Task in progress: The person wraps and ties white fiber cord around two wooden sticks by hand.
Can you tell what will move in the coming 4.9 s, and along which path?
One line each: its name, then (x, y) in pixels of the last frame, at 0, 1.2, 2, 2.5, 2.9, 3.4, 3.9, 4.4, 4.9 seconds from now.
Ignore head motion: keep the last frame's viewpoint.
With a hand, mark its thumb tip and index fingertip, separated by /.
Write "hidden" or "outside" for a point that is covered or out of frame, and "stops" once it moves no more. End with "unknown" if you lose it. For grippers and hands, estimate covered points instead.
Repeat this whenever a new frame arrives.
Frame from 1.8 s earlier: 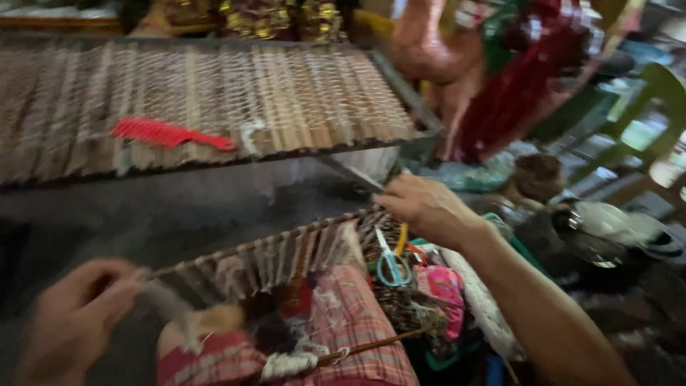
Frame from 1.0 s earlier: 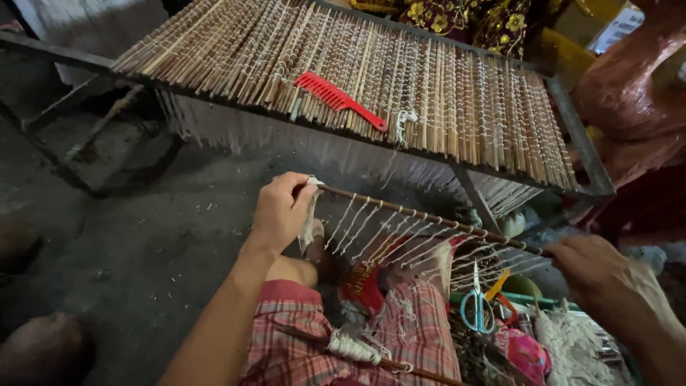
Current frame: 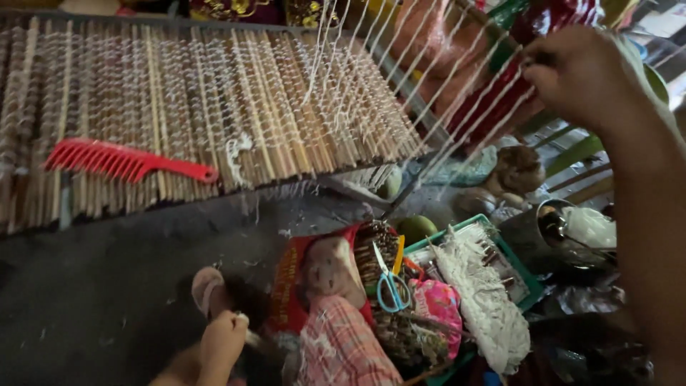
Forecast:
wooden stick with evenly spaced white cords: (472, 9) (497, 37) (399, 87) (389, 95) (386, 100) (322, 116) stops
small bunch of white fiber cords: (244, 324) (253, 352) (253, 353) (252, 355) (256, 354) (262, 326) (275, 380) (278, 344) (171, 351)
left hand: (240, 318)/(239, 330) (254, 352)/(253, 359) (251, 354)/(249, 360) (251, 355)/(249, 363) (253, 353)/(250, 361) (261, 326)/(259, 331) (273, 381)/(274, 378) (277, 345)/(280, 349) (158, 350)/(168, 347)
right hand: (526, 71)/(521, 66) (520, 60)/(524, 57) (449, 139)/(449, 143) (428, 143)/(431, 146) (427, 138)/(421, 133) (406, 280)/(404, 274) (393, 273)/(391, 277) (454, 261)/(461, 270) (525, 254)/(519, 258)

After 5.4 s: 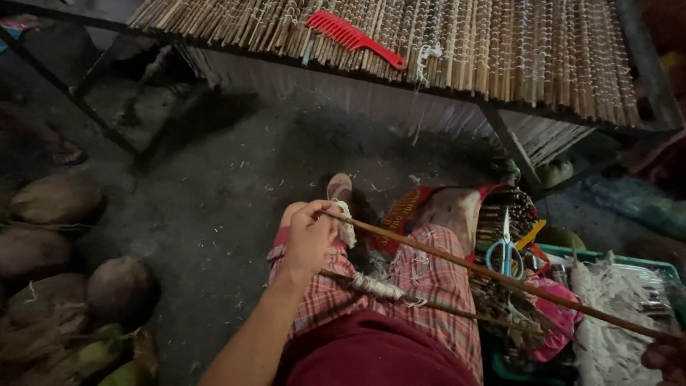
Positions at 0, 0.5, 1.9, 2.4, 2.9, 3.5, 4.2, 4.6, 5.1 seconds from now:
long thin brown wooden stick: (498, 277) (500, 277) (434, 299) (394, 231) (587, 193) (480, 186) (434, 229) (394, 236) (393, 238)
small bunch of white fiber cords: (344, 222) (340, 223) (360, 252) (428, 293) (426, 264) (423, 227) (452, 242) (432, 238) (435, 239)
left hand: (332, 210)/(340, 209) (331, 207)/(331, 227) (362, 245)/(359, 246) (420, 307)/(421, 300) (398, 327)/(397, 328) (391, 261)/(393, 269) (337, 247)/(321, 253) (423, 235)/(400, 248) (415, 236)/(408, 232)
right hand: (654, 328)/(662, 341) (679, 333)/(673, 339) (536, 371)/(526, 370) (447, 307)/(439, 306) (645, 267)/(644, 265) (421, 229)/(411, 233) (566, 208)/(561, 213) (488, 226)/(486, 218) (443, 241)/(437, 239)

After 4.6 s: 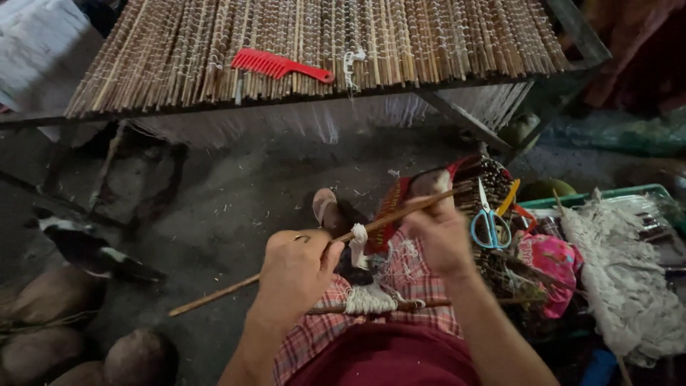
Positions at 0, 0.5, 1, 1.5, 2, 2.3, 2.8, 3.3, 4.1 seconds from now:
small bunch of white fiber cords: (358, 242) (362, 242) (355, 246) (352, 245) (349, 246) (349, 249) stops
left hand: (341, 244)/(324, 263) (336, 247)/(336, 244) (350, 248)/(326, 258) (352, 248)/(324, 261) (347, 246)/(322, 257) (346, 246)/(323, 259) (353, 247)/(325, 266) (354, 249)/(326, 269) (348, 246)/(325, 270)
right hand: (414, 214)/(410, 207) (373, 242)/(368, 240) (364, 244)/(363, 241) (385, 228)/(383, 228) (367, 247)/(366, 242) (364, 244)/(361, 244) (360, 251)/(360, 248) (381, 234)/(382, 230) (373, 237)/(373, 238)

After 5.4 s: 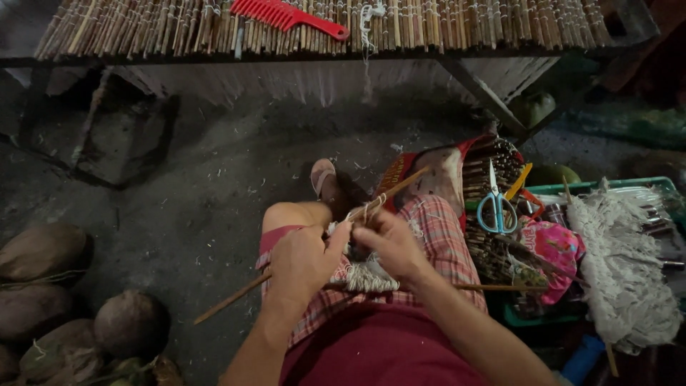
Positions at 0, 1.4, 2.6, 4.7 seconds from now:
long thin brown wooden stick: (316, 243) (314, 238) (298, 248) hidden
small bunch of white fiber cords: (348, 223) (340, 232) (331, 241) (363, 241)
left hand: (352, 228)/(324, 249) (348, 228)/(317, 242) (316, 246)/(308, 251) (327, 272)/(345, 241)
right hand: (355, 227)/(360, 223) (359, 233)/(356, 235) (390, 223)/(381, 229) (409, 246)/(387, 235)

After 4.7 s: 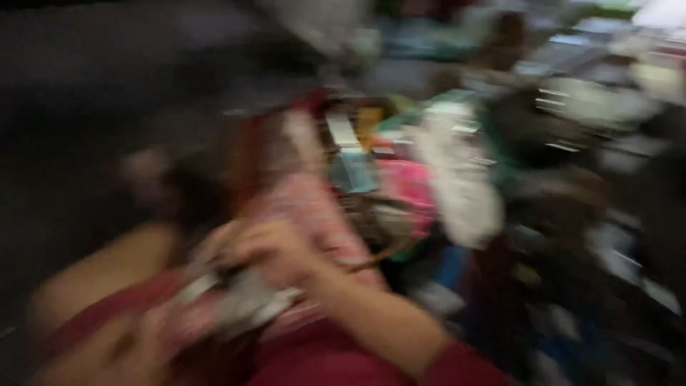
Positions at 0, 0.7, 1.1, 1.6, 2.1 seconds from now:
long thin brown wooden stick: hidden (114, 346) (116, 328) (52, 326) outside
small bunch of white fiber cords: (198, 287) (184, 301) (182, 299) (134, 307) (21, 313)
left hand: (165, 342)/(175, 293) (151, 311)/(135, 355) (150, 301)/(133, 340) (89, 296)/(76, 318) outside
right hand: (256, 279)/(227, 268) (239, 241)/(242, 257) (245, 227)/(249, 238) (254, 218)/(262, 229) (241, 204)/(240, 210)

